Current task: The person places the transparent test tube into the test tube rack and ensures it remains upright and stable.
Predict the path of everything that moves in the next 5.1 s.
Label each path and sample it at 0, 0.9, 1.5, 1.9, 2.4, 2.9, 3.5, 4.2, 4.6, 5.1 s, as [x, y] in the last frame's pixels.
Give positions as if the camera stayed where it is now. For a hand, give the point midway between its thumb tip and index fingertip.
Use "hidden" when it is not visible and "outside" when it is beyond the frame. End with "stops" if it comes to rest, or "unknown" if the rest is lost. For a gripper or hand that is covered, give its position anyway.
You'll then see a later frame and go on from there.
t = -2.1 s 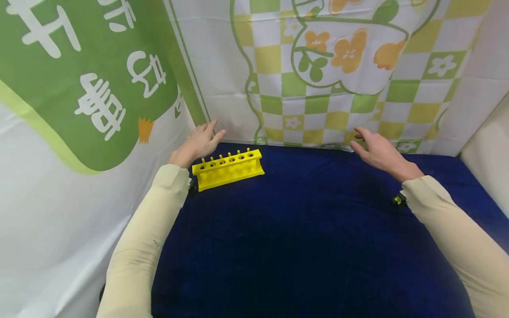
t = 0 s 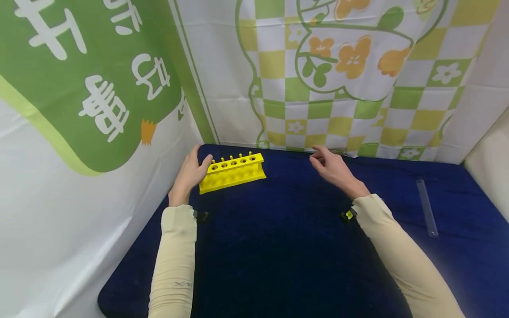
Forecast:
left hand: [199, 150] [190, 160] [192, 167] [192, 168] [192, 170] [192, 170] stops
right hand: [302, 153] [286, 157] [275, 158] [271, 161] [266, 160] [262, 161] [259, 161] [254, 159] stops

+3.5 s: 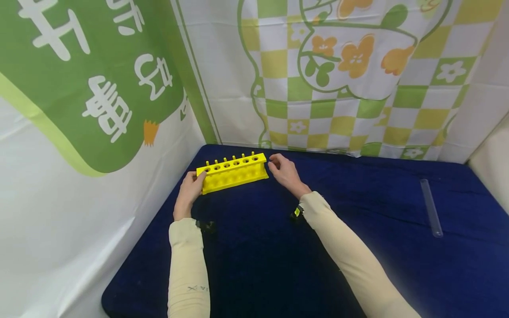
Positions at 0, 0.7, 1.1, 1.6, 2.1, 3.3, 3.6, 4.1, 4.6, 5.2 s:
yellow test tube rack: [234, 172] [234, 172] [233, 172] [233, 173] [233, 173] [239, 172] [241, 172] [244, 172] [248, 172] [250, 173]
left hand: [197, 172] [197, 172] [197, 172] [197, 172] [198, 173] [202, 169] [205, 169] [207, 168] [212, 167] [213, 166]
right hand: [261, 161] [256, 159] [256, 160] [256, 160] [256, 160] [262, 161] [264, 161] [267, 161] [271, 161] [272, 162]

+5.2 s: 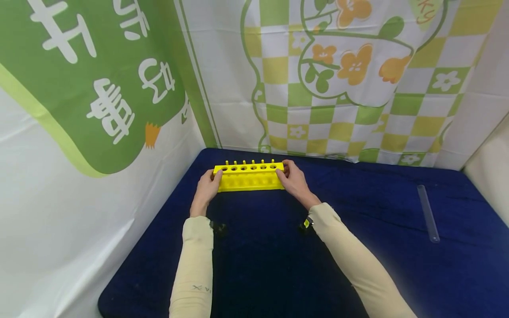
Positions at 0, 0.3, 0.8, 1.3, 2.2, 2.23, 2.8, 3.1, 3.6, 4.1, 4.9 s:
yellow test tube rack: [250, 177] [251, 176] [253, 177] [256, 177] [262, 178] [262, 178] [266, 178] [269, 178] [274, 177] [277, 177] [281, 178]
left hand: [213, 169] [215, 170] [216, 170] [219, 170] [225, 170] [225, 170] [230, 170] [233, 170] [236, 169] [239, 169] [245, 169]
right hand: [272, 165] [274, 166] [276, 167] [278, 168] [284, 170] [284, 170] [288, 170] [291, 169] [296, 169] [299, 170] [304, 171]

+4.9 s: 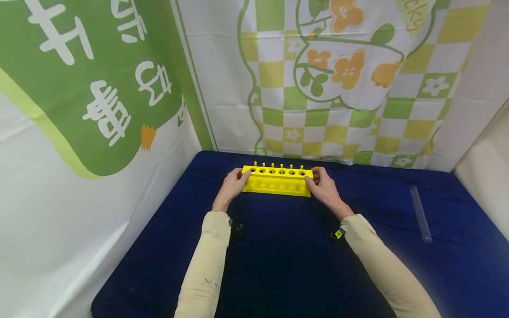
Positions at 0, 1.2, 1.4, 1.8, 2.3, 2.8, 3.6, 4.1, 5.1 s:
yellow test tube rack: [277, 180] [284, 181] [285, 182] [288, 181] [292, 182] [295, 183] [301, 183] [303, 184] [311, 184]
left hand: [241, 171] [248, 172] [249, 172] [252, 172] [256, 172] [259, 173] [264, 173] [267, 174] [273, 174]

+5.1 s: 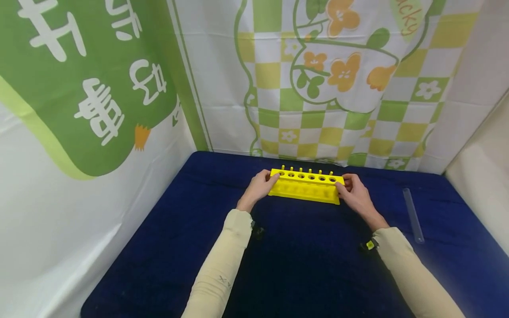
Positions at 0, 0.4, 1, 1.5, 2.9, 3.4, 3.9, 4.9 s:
right hand: [330, 179] [333, 179] [337, 180] [338, 180] [341, 180] [346, 180] [352, 181] [365, 185]

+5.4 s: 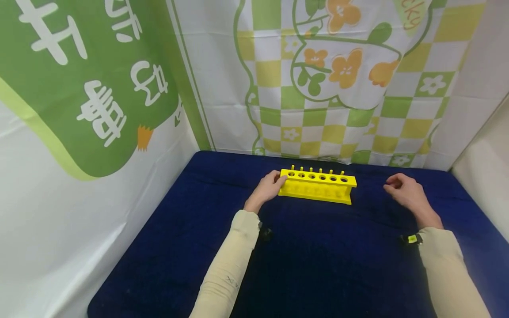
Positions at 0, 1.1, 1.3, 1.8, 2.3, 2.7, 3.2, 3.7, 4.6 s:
right hand: [375, 184] [391, 186] [392, 186] [399, 188] [404, 192] [406, 193] [407, 195] [406, 199] unknown

